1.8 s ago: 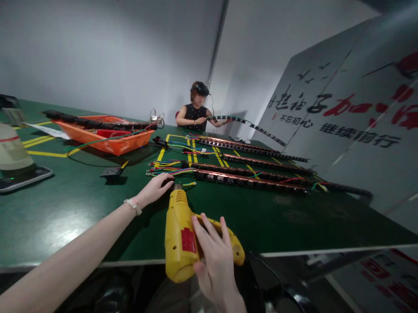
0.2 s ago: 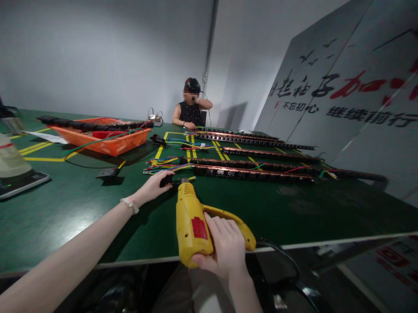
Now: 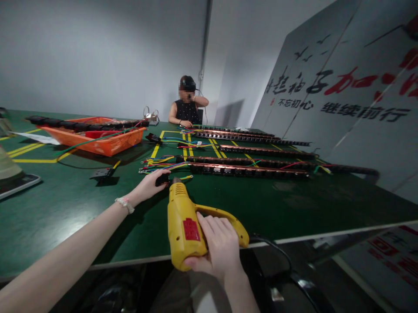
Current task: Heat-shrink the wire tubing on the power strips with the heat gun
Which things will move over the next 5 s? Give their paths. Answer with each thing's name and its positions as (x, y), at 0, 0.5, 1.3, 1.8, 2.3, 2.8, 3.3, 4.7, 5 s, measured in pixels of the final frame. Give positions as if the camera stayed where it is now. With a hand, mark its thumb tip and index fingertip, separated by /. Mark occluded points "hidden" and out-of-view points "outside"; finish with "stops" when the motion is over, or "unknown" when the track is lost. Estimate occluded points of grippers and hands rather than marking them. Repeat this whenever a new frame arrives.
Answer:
yellow heat gun: (186, 228) (206, 221) (187, 227) (201, 219) (205, 214) (183, 226) (179, 232) (177, 237) (177, 237)
left hand: (166, 184)/(171, 173) (167, 185)/(171, 173) (168, 184)/(169, 173) (168, 184)/(169, 173) (168, 182)/(171, 175) (165, 177)/(169, 174) stops
right hand: (183, 270)/(196, 217) (215, 253)/(215, 215) (171, 262)/(194, 217) (193, 247)/(208, 210) (198, 237)/(214, 207) (171, 265)/(193, 216) (216, 233)/(213, 222) (222, 230)/(213, 229) (222, 231)/(214, 228)

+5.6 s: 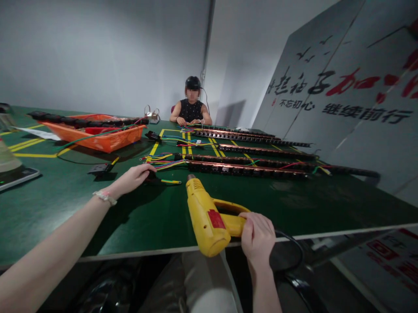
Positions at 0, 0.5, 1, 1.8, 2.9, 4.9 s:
yellow heat gun: (209, 219) (211, 221) (211, 224) (187, 222) (185, 212) (185, 212)
small black socket with yellow-green wire: (152, 178) (107, 168) (99, 165) (87, 167) stops
long black power strip with red and green wires: (255, 163) (255, 163) (255, 163) (255, 156) (261, 112) (280, 147)
left hand: (151, 172)/(156, 173) (119, 165)/(116, 164) (121, 156)/(107, 149) (195, 159)/(191, 156) (228, 101)/(209, 83) unknown
right hand: (249, 221)/(239, 218) (249, 221)/(241, 217) (248, 223)/(241, 217) (227, 220)/(220, 218) (241, 210)/(246, 192) (313, 153)/(300, 143)

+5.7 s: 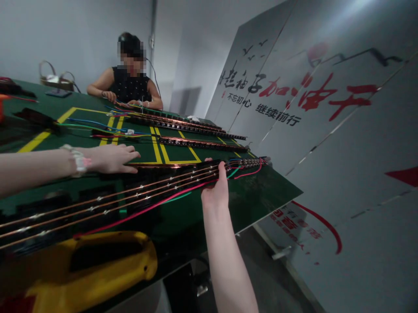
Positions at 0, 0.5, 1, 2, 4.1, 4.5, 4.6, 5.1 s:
yellow heat gun: (46, 274) (46, 274) (46, 274) (41, 286) hidden outside outside (70, 275)
long black power strip with red and green wires: (206, 172) (197, 175) (186, 172) (179, 179) stops
black power strip with copper rails: (168, 161) (167, 158) (163, 159) (152, 162) stops
right hand: (223, 162)/(217, 159) (212, 166)/(208, 165) (197, 159)/(192, 161) outside/(38, 282) unknown

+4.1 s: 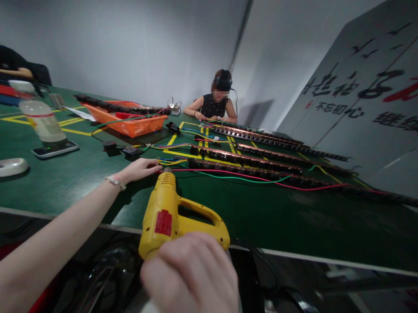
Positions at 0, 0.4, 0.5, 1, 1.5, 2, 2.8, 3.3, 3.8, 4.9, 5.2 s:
yellow heat gun: (163, 217) (163, 218) (164, 218) (204, 212) (232, 211) (202, 209) (160, 215) (210, 210) (205, 212) (178, 210) (194, 210)
left hand: (162, 168)/(158, 172) (162, 166)/(158, 171) (163, 167)/(159, 173) (163, 164)/(158, 172) (164, 164)/(153, 175) (162, 159)/(154, 173) stops
right hand: (135, 283)/(147, 248) (190, 213)/(190, 225) (194, 212)/(195, 226) (230, 206)/(230, 217) (257, 211)/(255, 219) (221, 216)/(222, 218) (178, 236)/(186, 211) (222, 230)/(233, 217) (215, 235)/(229, 220) (189, 230)/(203, 212) (207, 229)/(218, 213)

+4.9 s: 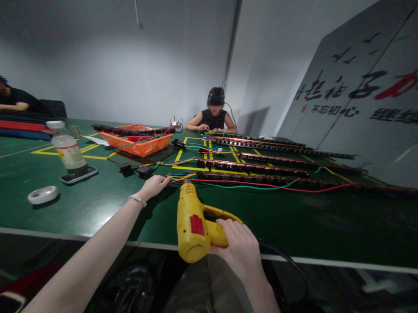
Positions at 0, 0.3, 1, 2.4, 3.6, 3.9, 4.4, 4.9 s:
yellow heat gun: (194, 223) (209, 222) (220, 218) (171, 227) (219, 216) (180, 223) (160, 226) (198, 219)
right hand: (206, 242)/(217, 223) (223, 240)/(232, 224) (240, 236)/(241, 224) (182, 241)/(196, 226) (230, 235)/(240, 223) (192, 241)/(206, 225) (172, 242)/(188, 225) (213, 235)/(221, 222)

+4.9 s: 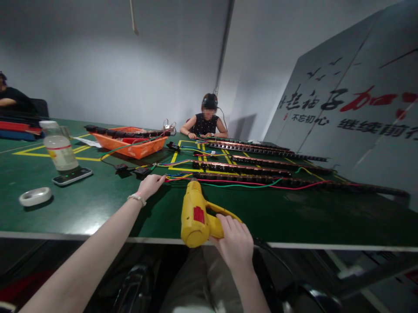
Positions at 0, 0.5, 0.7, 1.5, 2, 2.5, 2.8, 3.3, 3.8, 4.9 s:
yellow heat gun: (197, 215) (217, 214) (208, 214) (157, 220) (168, 218) (203, 211) (213, 211) (196, 213) (164, 213) (194, 212)
right hand: (211, 228)/(218, 216) (231, 230)/(237, 220) (221, 232)/(230, 220) (167, 239)/(183, 221) (180, 237)/(192, 219) (215, 230)/(223, 216) (225, 230)/(234, 217) (208, 231)/(217, 216) (174, 231)/(188, 215) (206, 229)/(215, 215)

